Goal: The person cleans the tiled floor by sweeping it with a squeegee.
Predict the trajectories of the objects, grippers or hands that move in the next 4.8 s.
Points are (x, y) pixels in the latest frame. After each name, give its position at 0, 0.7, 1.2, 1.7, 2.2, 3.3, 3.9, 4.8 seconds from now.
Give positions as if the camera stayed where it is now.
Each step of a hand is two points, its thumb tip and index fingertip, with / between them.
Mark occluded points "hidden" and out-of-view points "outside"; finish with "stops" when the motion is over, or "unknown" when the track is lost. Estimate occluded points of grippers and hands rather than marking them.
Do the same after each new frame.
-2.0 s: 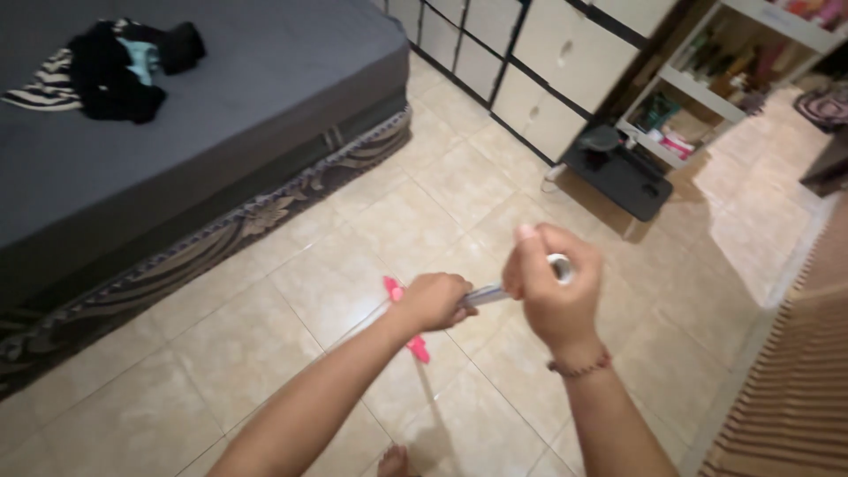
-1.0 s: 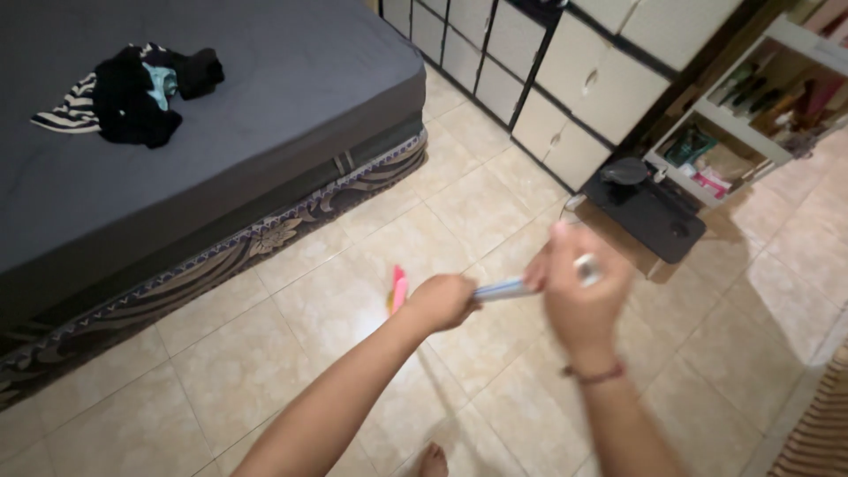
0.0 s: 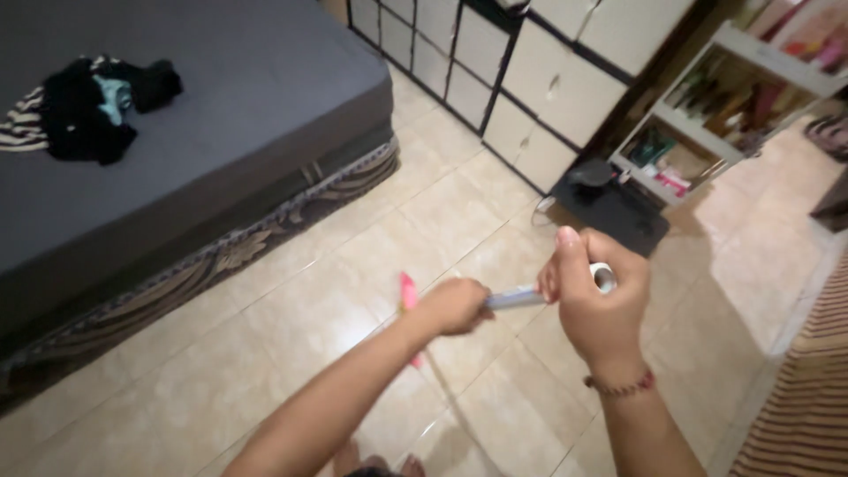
long-handled squeegee with pink head: (496, 301) (435, 225) (387, 221) (316, 183) (410, 183) (495, 132) (454, 69) (442, 15)
left hand: (484, 323)/(484, 318) (440, 255)/(436, 248) (414, 248)/(414, 243) (329, 208)/(334, 206) (430, 216)/(432, 208) (492, 175)/(493, 173) (456, 124)/(450, 122) (452, 67)/(449, 71)
right hand: (567, 236)/(559, 283) (479, 143)/(469, 178) (353, 143)/(360, 169) (317, 123)/(306, 141) (391, 101)/(397, 122) (530, 19)/(528, 41) outside outside

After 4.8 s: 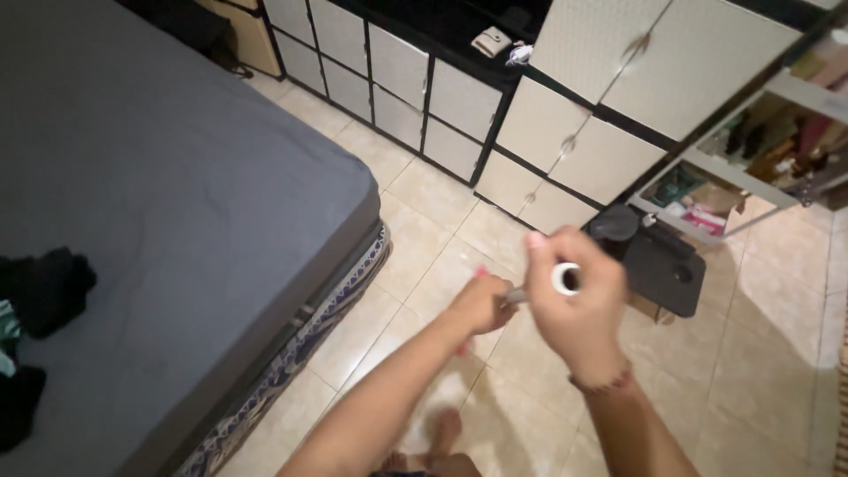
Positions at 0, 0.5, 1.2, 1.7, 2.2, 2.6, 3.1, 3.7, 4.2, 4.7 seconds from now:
long-handled squeegee with pink head: (513, 297) (529, 176) (447, 50) (414, 10) outside outside outside outside outside outside
left hand: (513, 305)/(505, 303) (537, 205)/(527, 198) (451, 91)/(448, 88) (409, 52)/(409, 45) outside outside outside outside outside outside
right hand: (533, 242)/(536, 272) (555, 77)/(563, 100) outside outside outside outside outside outside outside outside

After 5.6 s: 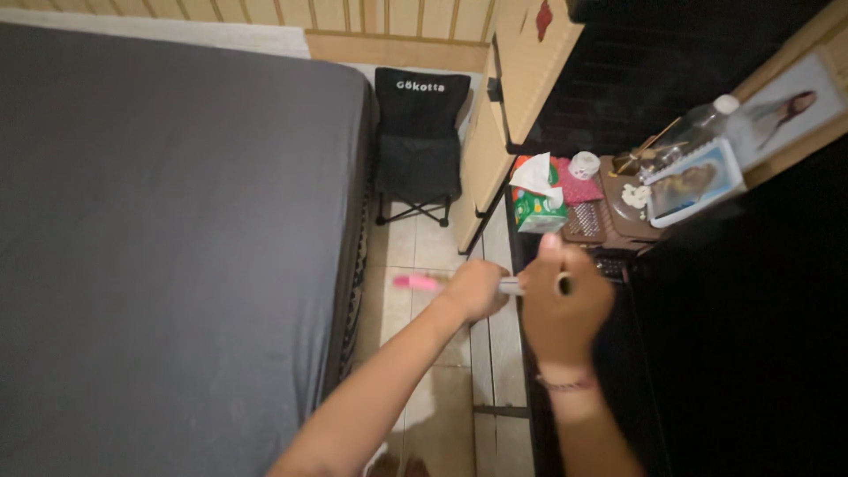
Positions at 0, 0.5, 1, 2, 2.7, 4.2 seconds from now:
long-handled squeegee with pink head: (507, 285) (483, 259) (428, 273) (416, 378) (402, 454) outside
left hand: (509, 294)/(506, 287) (478, 273)/(481, 267) (441, 285)/(430, 279) (437, 375)/(435, 358) (414, 431)/(413, 406) outside
right hand: (545, 240)/(536, 271) (508, 225)/(507, 246) (427, 214)/(424, 262) (407, 319)/(404, 384) (380, 455)/outside outside

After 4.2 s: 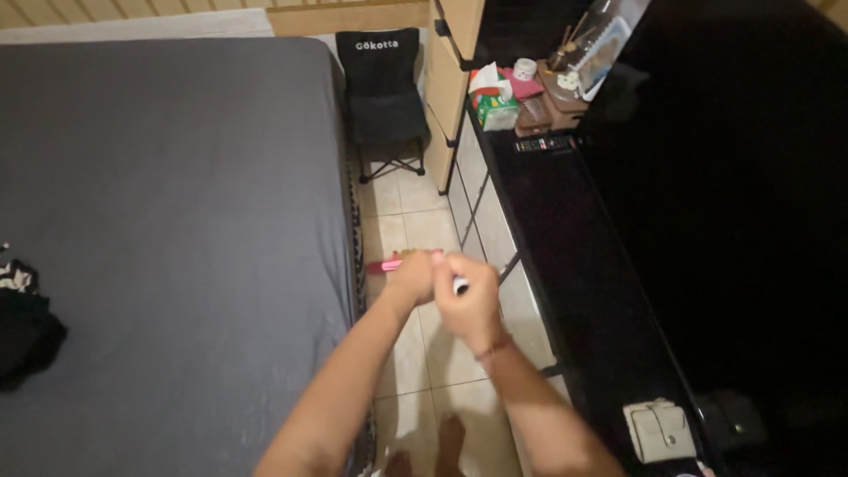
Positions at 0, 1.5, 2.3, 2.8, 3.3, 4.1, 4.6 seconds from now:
long-handled squeegee with pink head: (450, 282) (547, 350) (536, 380) (486, 403) outside outside outside
left hand: (451, 273)/(442, 270) (532, 361)/(521, 343) (525, 384)/(517, 360) (477, 393)/(478, 376) outside/(526, 460) outside outside
right hand: (440, 253)/(448, 271) (577, 302)/(588, 343) (558, 325)/(566, 373) (480, 410)/(487, 437) outside outside outside

